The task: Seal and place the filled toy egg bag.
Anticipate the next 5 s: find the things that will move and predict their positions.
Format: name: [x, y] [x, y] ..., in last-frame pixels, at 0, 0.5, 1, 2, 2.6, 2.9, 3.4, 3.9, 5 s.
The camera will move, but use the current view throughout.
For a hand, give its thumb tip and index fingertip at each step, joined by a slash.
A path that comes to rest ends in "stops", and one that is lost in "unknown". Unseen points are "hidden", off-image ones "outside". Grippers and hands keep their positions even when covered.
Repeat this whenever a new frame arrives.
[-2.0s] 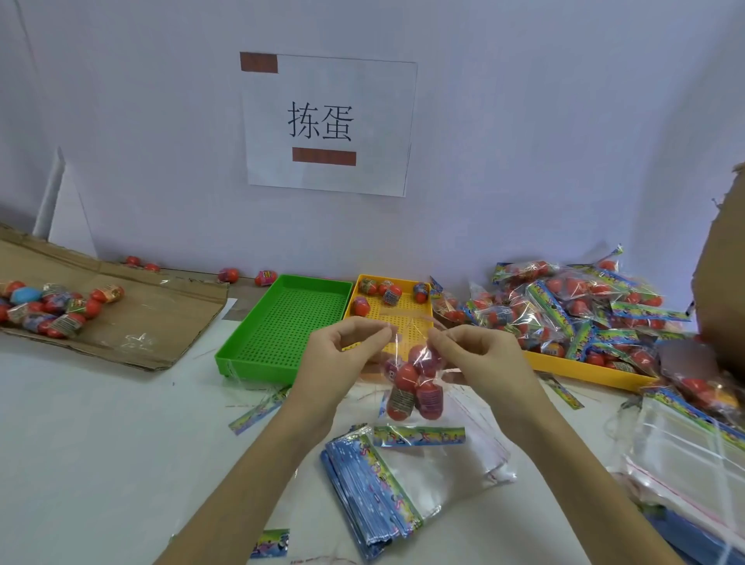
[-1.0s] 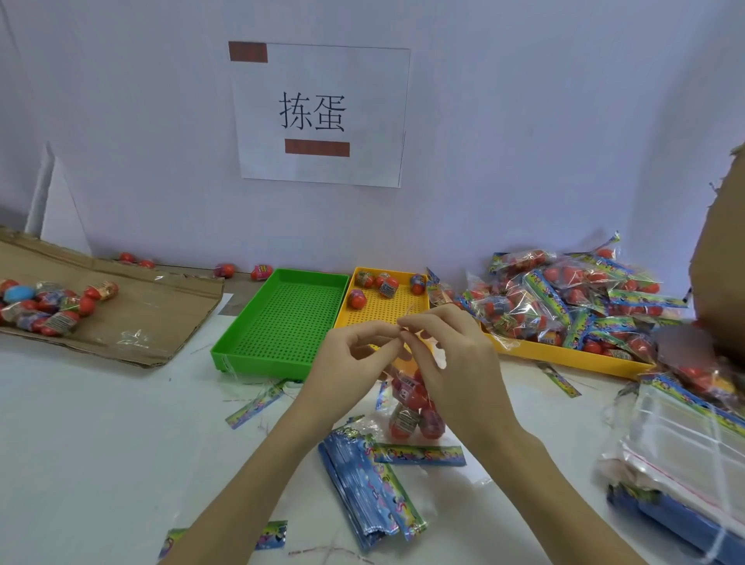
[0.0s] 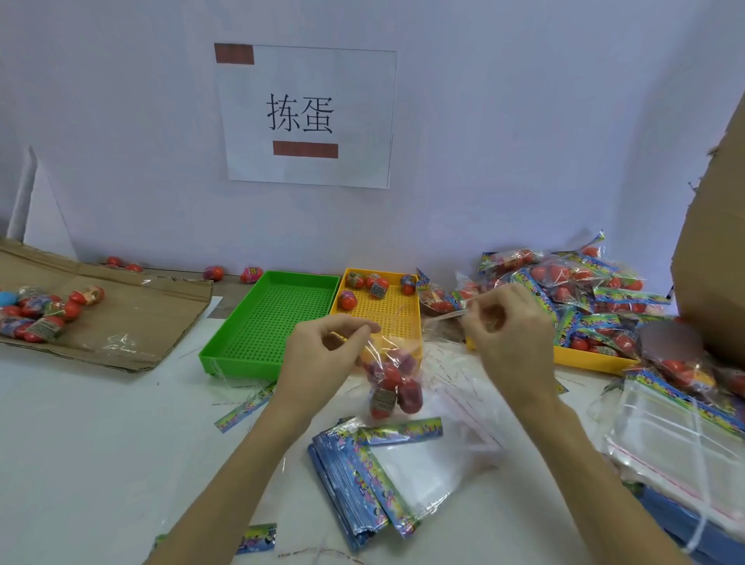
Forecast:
clear bag filled with toy eggs: [393, 384] [382, 369] [382, 369] [395, 375] [405, 387] [408, 386] [404, 380] [401, 371] [388, 351]
thin adhesive backing strip: [446, 316] [439, 342] [431, 346] hidden hidden hidden hidden hidden hidden
left hand: [366, 332]/[378, 330] [359, 325]/[368, 322] [360, 325]/[368, 322] [363, 331]/[364, 324] [371, 344]/[373, 334] [369, 346]/[372, 332] [357, 343]/[370, 343] [366, 348]/[366, 332] [361, 319]/[368, 316]
right hand: [474, 308]/[475, 314] [441, 340]/[444, 340] [437, 343]/[426, 340] [422, 325]/[417, 326] [437, 335]/[428, 325] [442, 341]/[432, 334] [448, 344]/[428, 342] [422, 341]/[426, 313] [423, 315]/[412, 320]

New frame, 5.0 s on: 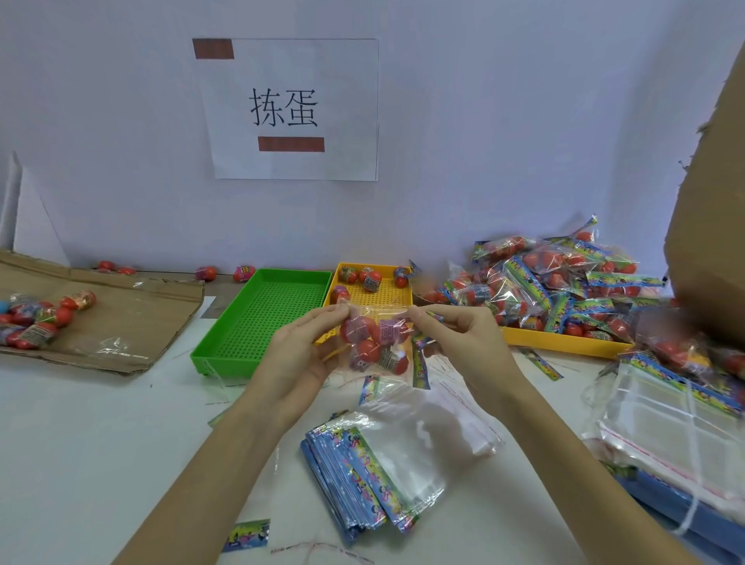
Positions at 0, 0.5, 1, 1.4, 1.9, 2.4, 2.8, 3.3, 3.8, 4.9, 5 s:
clear bag filled with toy eggs: [377, 345] [387, 359] [389, 361] [404, 375] [396, 369] [375, 298] [373, 308] [374, 298] [376, 324] [387, 338] [388, 333]
left hand: [349, 313]/[358, 310] [365, 327]/[363, 337] [362, 334]/[353, 337] [371, 371]/[368, 362] [361, 356]/[356, 351] [348, 324]/[348, 321] [347, 318]/[349, 322] [345, 308]/[350, 307] [336, 306]/[326, 277] [371, 317]/[375, 312] [371, 326]/[376, 321]
right hand: [411, 307]/[400, 312] [411, 312]/[398, 320] [413, 316]/[412, 325] [419, 311]/[408, 332] [420, 310]/[409, 329] [399, 310]/[390, 321] [404, 316]/[398, 330] [409, 311]/[404, 318] [407, 319]/[408, 324] [416, 308]/[411, 312] [418, 303]/[414, 309]

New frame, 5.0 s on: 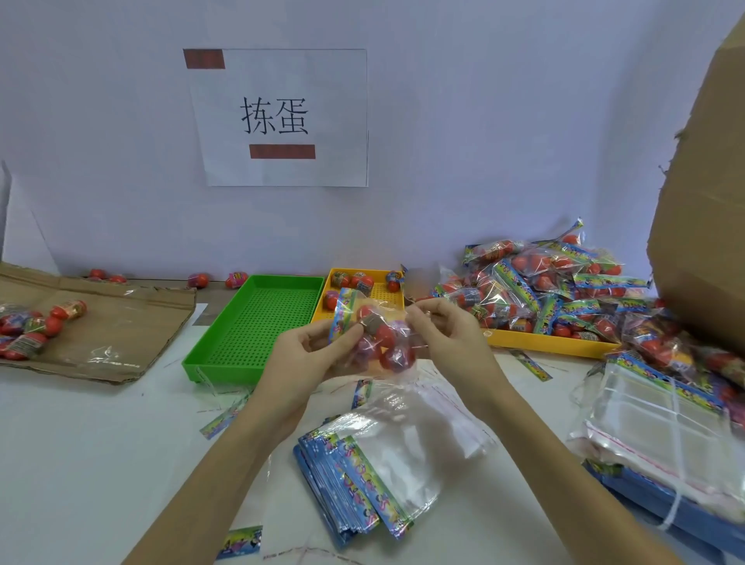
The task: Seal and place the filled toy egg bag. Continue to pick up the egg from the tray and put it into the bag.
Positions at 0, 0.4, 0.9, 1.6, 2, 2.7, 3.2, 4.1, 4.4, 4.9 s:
clear bag filled with toy eggs: [377, 338] [444, 276] [575, 249] stops
clear plastic bag with colorful header: [405, 457] [405, 457] [417, 441] [374, 339] [360, 333] [372, 354] [377, 355] [370, 377] [370, 389] [363, 386]
left hand: [361, 331]/[367, 325] [370, 334]/[373, 325] [408, 448]/[423, 418] [328, 299]/[371, 321] [337, 323]/[337, 319] [379, 352]/[377, 331] [377, 350]/[374, 349] [397, 352]/[373, 305] [374, 350]/[368, 349] [371, 344]/[368, 347]
right hand: [408, 307]/[404, 313] [468, 275]/[451, 295] [493, 301]/[476, 298] [416, 338]/[410, 338] [421, 332]/[412, 335] [416, 328]/[403, 320] [400, 323]/[385, 356] [413, 325]/[400, 339] [409, 328]/[413, 309] [377, 345]/[378, 328]

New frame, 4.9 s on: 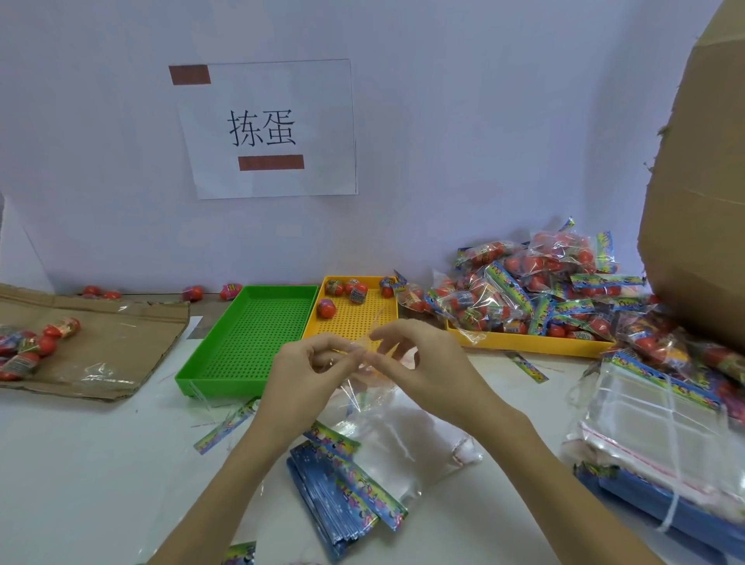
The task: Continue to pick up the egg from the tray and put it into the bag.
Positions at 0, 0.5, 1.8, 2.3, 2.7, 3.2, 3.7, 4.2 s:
clear plastic bag with colorful header: [355, 395] [341, 395] [284, 349] [291, 351] [298, 353] [323, 377] [323, 390] [318, 387]
red toy egg with pink wrapper: [326, 309] [326, 309] [326, 309] [337, 304] [346, 299] [355, 304] [338, 321] [314, 350]
left hand: [363, 352]/[360, 355] [376, 365]/[355, 350] [296, 324]/[280, 318] [303, 326]/[287, 322] [309, 333]/[294, 324] [348, 353]/[341, 330] [352, 352]/[341, 320] [344, 352]/[339, 324]
right hand: [368, 352]/[370, 335] [371, 367]/[367, 369] [379, 330]/[359, 323] [328, 320]/[318, 303] [346, 294]/[346, 281] [352, 318]/[355, 285] [338, 332]/[341, 306] [331, 343]/[324, 342]

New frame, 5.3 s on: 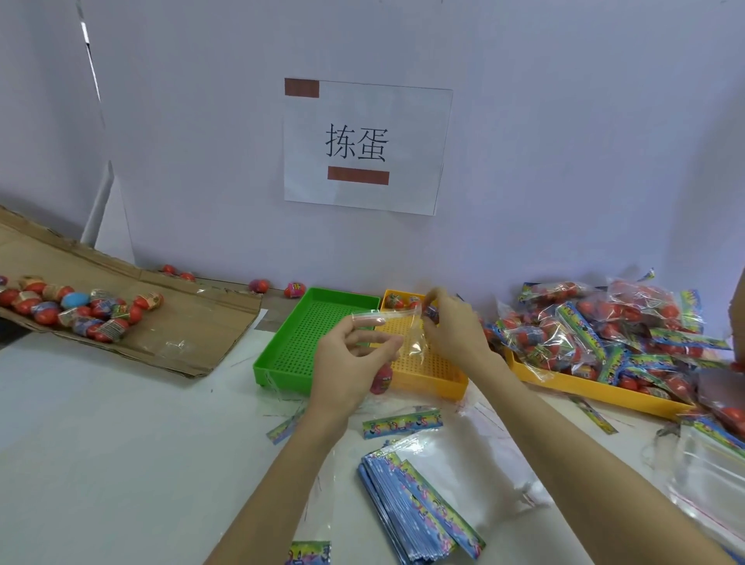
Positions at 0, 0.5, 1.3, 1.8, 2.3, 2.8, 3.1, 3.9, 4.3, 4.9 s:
clear plastic bag with colorful header: [395, 373] [427, 386] [439, 389] [431, 393] [436, 389] [437, 394] [396, 358] [397, 362] [397, 354] [417, 379]
red toy egg with pink wrapper: [381, 377] [397, 386] [425, 401] [419, 402] [425, 399] [428, 399] [387, 367] [386, 368] [387, 369] [402, 378]
red toy egg with blue wrapper: [431, 312] [487, 338] [451, 374] [436, 396] [446, 395] [451, 399] [405, 360] [405, 358] [406, 359] [430, 386]
red toy egg with green wrapper: [396, 302] [396, 302] [396, 302] [396, 302] [396, 302] [396, 302] [396, 302] [396, 302] [410, 311] [444, 333]
red toy egg with patterned wrapper: [413, 303] [413, 303] [413, 303] [413, 303] [413, 303] [413, 303] [413, 303] hidden hidden [479, 347]
left hand: [402, 340]/[383, 326] [447, 366]/[433, 336] [422, 350]/[442, 337] [420, 344]/[439, 334] [459, 405]/[450, 344] [443, 373]/[439, 356] [395, 344]/[387, 331] [392, 340]/[383, 335] [396, 340]/[385, 334] [435, 365]/[429, 337]
right hand: [426, 313]/[427, 299] [484, 351]/[490, 321] [458, 386]/[450, 355] [435, 420]/[433, 383] [458, 385]/[450, 380] [480, 367]/[483, 362] [474, 369]/[466, 354] [394, 323]/[393, 290] [395, 314]/[399, 307] [465, 339]/[455, 321]

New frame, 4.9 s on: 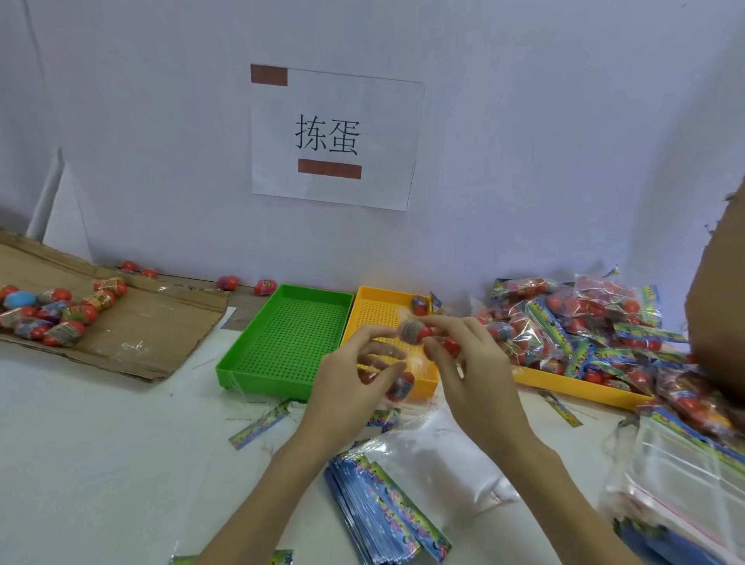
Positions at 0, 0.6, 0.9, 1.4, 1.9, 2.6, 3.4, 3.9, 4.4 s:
clear plastic bag with colorful header: [387, 379] [403, 384] [402, 385] [409, 380] [400, 377] [402, 383] [397, 362] [423, 418] [434, 430]
red toy egg with pink wrapper: [370, 379] [383, 388] [390, 392] hidden hidden hidden [382, 379] [414, 440] [426, 446]
red toy egg with blue wrapper: [399, 386] [413, 393] [411, 392] [414, 388] [405, 393] [408, 397] [412, 380] [444, 434] [453, 444]
red toy egg with green wrapper: [413, 331] [422, 338] [426, 334] [417, 351] [384, 363] [382, 366] [385, 357] [409, 408] [420, 412]
red toy egg with patterned wrapper: [448, 345] [460, 342] [461, 339] [450, 349] [441, 329] [419, 361] [408, 357] [434, 401] hidden
left hand: [405, 363]/[398, 336] [408, 375]/[407, 344] [398, 362]/[408, 343] [408, 364]/[410, 320] [408, 362]/[406, 340] [400, 362]/[411, 339] [386, 335]/[388, 337] [403, 366]/[399, 366] [396, 363]/[413, 361]
right hand: [434, 337]/[425, 319] [441, 335]/[431, 332] [442, 337]/[442, 322] [430, 351]/[425, 336] [441, 328]/[443, 304] [427, 355]/[412, 340] [433, 334]/[429, 341] [441, 363]/[452, 354] [411, 364]/[411, 346]

